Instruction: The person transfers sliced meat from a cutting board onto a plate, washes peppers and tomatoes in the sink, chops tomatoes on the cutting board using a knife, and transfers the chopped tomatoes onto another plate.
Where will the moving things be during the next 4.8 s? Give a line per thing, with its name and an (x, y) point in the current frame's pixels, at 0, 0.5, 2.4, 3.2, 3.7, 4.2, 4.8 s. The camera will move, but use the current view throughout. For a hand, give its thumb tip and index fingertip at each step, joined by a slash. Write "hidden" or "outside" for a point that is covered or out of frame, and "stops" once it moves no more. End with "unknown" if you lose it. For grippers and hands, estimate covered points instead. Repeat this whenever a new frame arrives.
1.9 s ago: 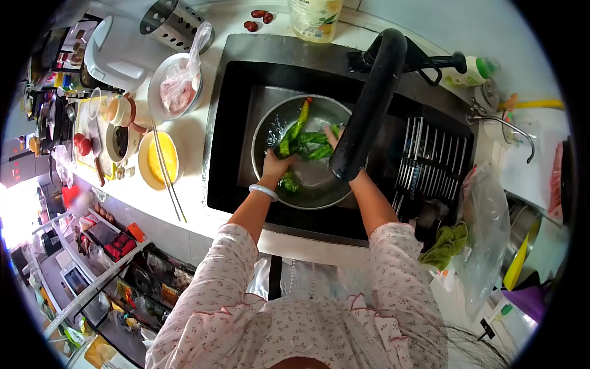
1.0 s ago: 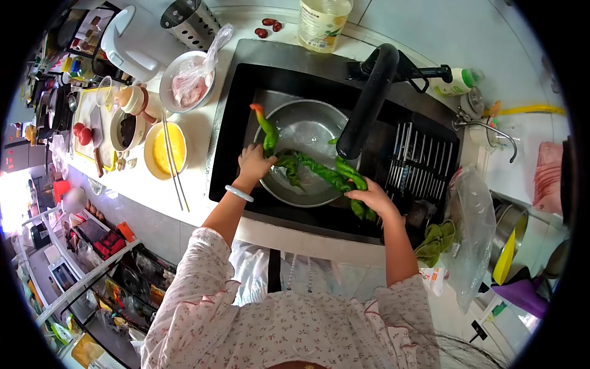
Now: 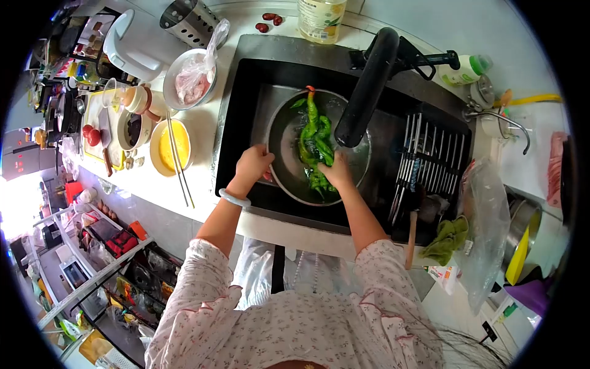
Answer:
round steel basin: (319, 147) (310, 130) (313, 147) stops
left hand: (263, 142)/(260, 147) (304, 137)/(297, 144) (330, 230)/(340, 207) (122, 259)/(111, 243) (88, 202)/(76, 194) (71, 150)/(66, 155) (63, 176)/(63, 172)
right hand: (313, 149)/(329, 136) (302, 137)/(311, 121) (367, 167)/(360, 150) (110, 204)/(98, 186) (78, 173)/(71, 162) (77, 168)/(71, 153) (61, 163)/(68, 143)

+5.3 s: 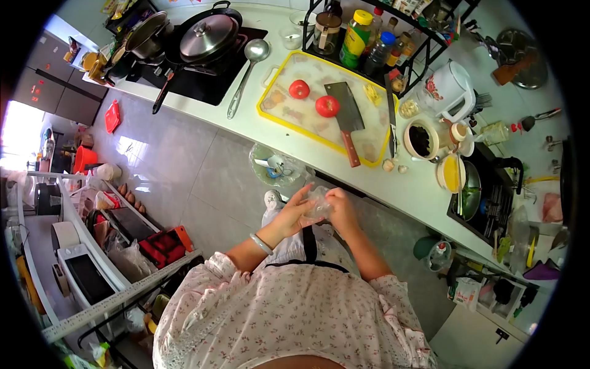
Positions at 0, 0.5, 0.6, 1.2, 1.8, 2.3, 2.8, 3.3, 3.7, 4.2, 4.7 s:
clear plastic bag: (318, 203) (314, 203) (311, 200) (277, 171) hidden hidden hidden hidden hidden hidden hidden
cleaver with wooden handle: (345, 110) (345, 110) (345, 110) (345, 110) (345, 110) (345, 110) (341, 108) (356, 99) (339, 91) (347, 106) (340, 109)
left hand: (304, 188)/(306, 175) (295, 203)/(294, 200) (294, 199)/(295, 198) (258, 162)/(262, 148) (274, 158)/(279, 158) (254, 142)/(257, 137) (300, 78)/(299, 65) (324, 93)/(313, 90) (330, 99)/(320, 98) (329, 101)/(319, 98) (325, 99)/(315, 95)
right hand: (323, 190)/(318, 184) (317, 202)/(314, 190) (311, 196)/(308, 189) (270, 163)/(271, 163) (269, 169)/(270, 161) (324, 145)/(329, 133) (338, 133)/(345, 111) (355, 118)/(362, 102) (353, 111)/(357, 111) (354, 125)/(361, 127) (345, 124)/(351, 124)

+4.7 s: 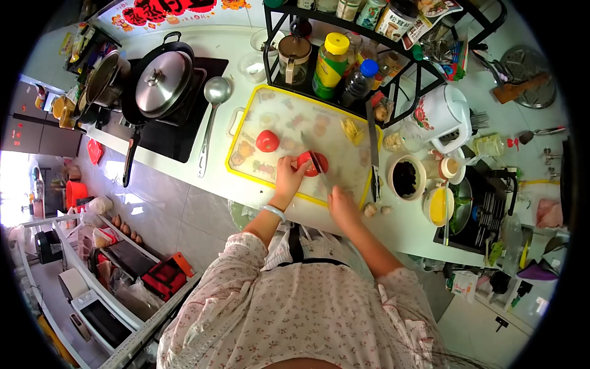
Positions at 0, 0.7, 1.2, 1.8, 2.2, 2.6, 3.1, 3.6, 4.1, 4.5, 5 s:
cleaver with wooden handle: (315, 161) (317, 149) (315, 159) (312, 166) (316, 150) (320, 162) (299, 154) (310, 168) (308, 165) (305, 163) (304, 162)
red tomato: (312, 163) (308, 168) (305, 166) (304, 162) (305, 165) (304, 164) (296, 162) (285, 161) (295, 163) stops
left hand: (299, 150)/(288, 145) (297, 161)/(291, 147) (295, 159)/(287, 149) (283, 155)/(281, 156) (293, 157)/(292, 146) (292, 155)/(292, 147) (282, 150)/(282, 146) (264, 152)/(264, 143) (273, 152)/(275, 146) (275, 153)/(275, 146) (276, 155)/(274, 152)
right hand: (321, 180)/(328, 178) (327, 171)/(335, 174) (325, 177)/(332, 177) (321, 181)/(328, 180) (324, 167)/(331, 169) (330, 178)/(338, 180) (306, 172)/(314, 173) (321, 184)/(328, 183) (322, 180)/(330, 179) (317, 179)/(326, 179) (315, 179)/(323, 179)

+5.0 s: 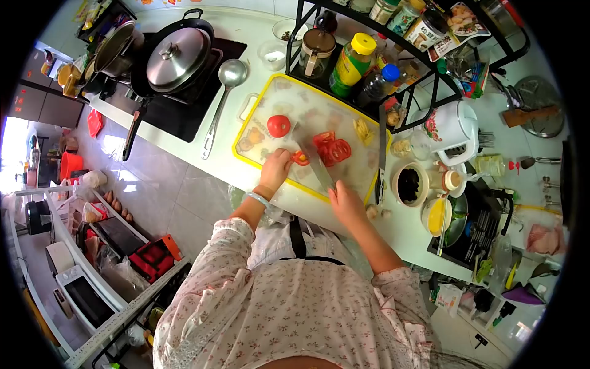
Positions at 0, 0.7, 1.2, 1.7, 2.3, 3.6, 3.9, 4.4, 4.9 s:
cleaver with wooden handle: (313, 157) (309, 161) (307, 159) (302, 155) (306, 151) (318, 152) (315, 141) (311, 144) (301, 150)
red tomato: (301, 158) (300, 159) (298, 159) (298, 160) (339, 149) stops
red tomato: (278, 125) (278, 125) (278, 125) (278, 125) (278, 125) (300, 153) stops
left hand: (284, 147)/(283, 143) (284, 147)/(282, 143) (284, 147)/(282, 143) (285, 147)/(285, 143) (242, 198)/(242, 193) (290, 139)/(283, 134) (291, 140)/(283, 136) (291, 141)/(283, 136) (285, 139)/(277, 127)
right hand: (321, 176)/(329, 177) (318, 179)/(326, 178) (318, 180)/(325, 180) (309, 171)/(317, 171) (312, 166)/(320, 169) (320, 171)/(327, 174) (316, 161)/(323, 165) (311, 166)/(318, 169) (310, 168)/(316, 168)

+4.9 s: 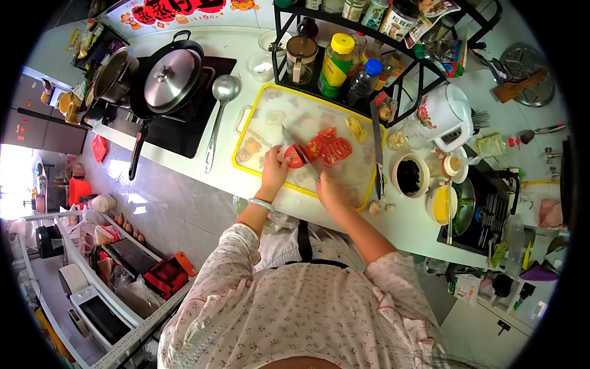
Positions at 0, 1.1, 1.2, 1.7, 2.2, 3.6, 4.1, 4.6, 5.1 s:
cleaver with wooden handle: (299, 152) (304, 160) (295, 153) (308, 163) (308, 163) (287, 151) (284, 138) (277, 147) (288, 158)
red tomato: (295, 157) (292, 161) (291, 161) (287, 160) (292, 163) (279, 163) (277, 161) stops
left hand: (282, 143)/(273, 133) (280, 154)/(279, 150) (278, 153)/(277, 149) (276, 150)/(274, 142) (275, 158)/(282, 143) (265, 156)/(263, 151) stops
right hand: (310, 169)/(316, 168) (313, 177)/(321, 177) (304, 169)/(311, 170) (316, 175)/(323, 176) (315, 180)/(324, 181) (304, 166)/(312, 165) (293, 156)/(301, 154) (291, 164)/(298, 162) (300, 171)/(307, 169)

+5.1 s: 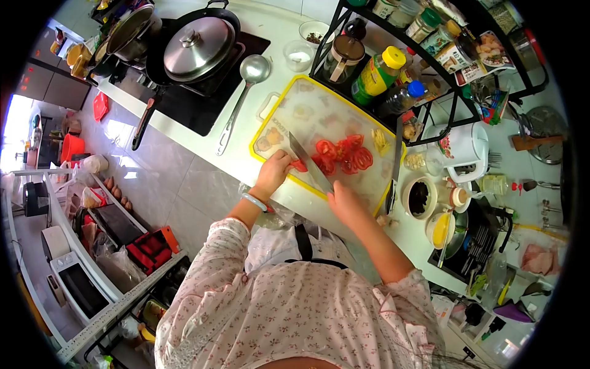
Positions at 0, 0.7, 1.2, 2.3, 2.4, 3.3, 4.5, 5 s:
cleaver with wooden handle: (309, 161) (300, 157) (291, 142) (350, 167) (349, 171) (313, 145) (316, 149) (303, 146)
red tomato: (300, 165) (296, 166) (297, 166) (325, 162) (324, 162) (310, 160) (305, 163) (302, 164)
left hand: (285, 153)/(284, 147) (286, 153)/(285, 148) (285, 153)/(285, 149) (311, 152)/(320, 141) (310, 154)/(318, 142) (295, 145)/(294, 139) (290, 156)/(288, 140) (289, 158)/(288, 145)
right hand: (319, 177)/(326, 176) (311, 176)/(319, 174) (301, 168)/(308, 167) (351, 190)/(358, 195) (350, 194)/(357, 198) (319, 163)/(325, 164) (323, 167)/(331, 168) (311, 165)/(318, 165)

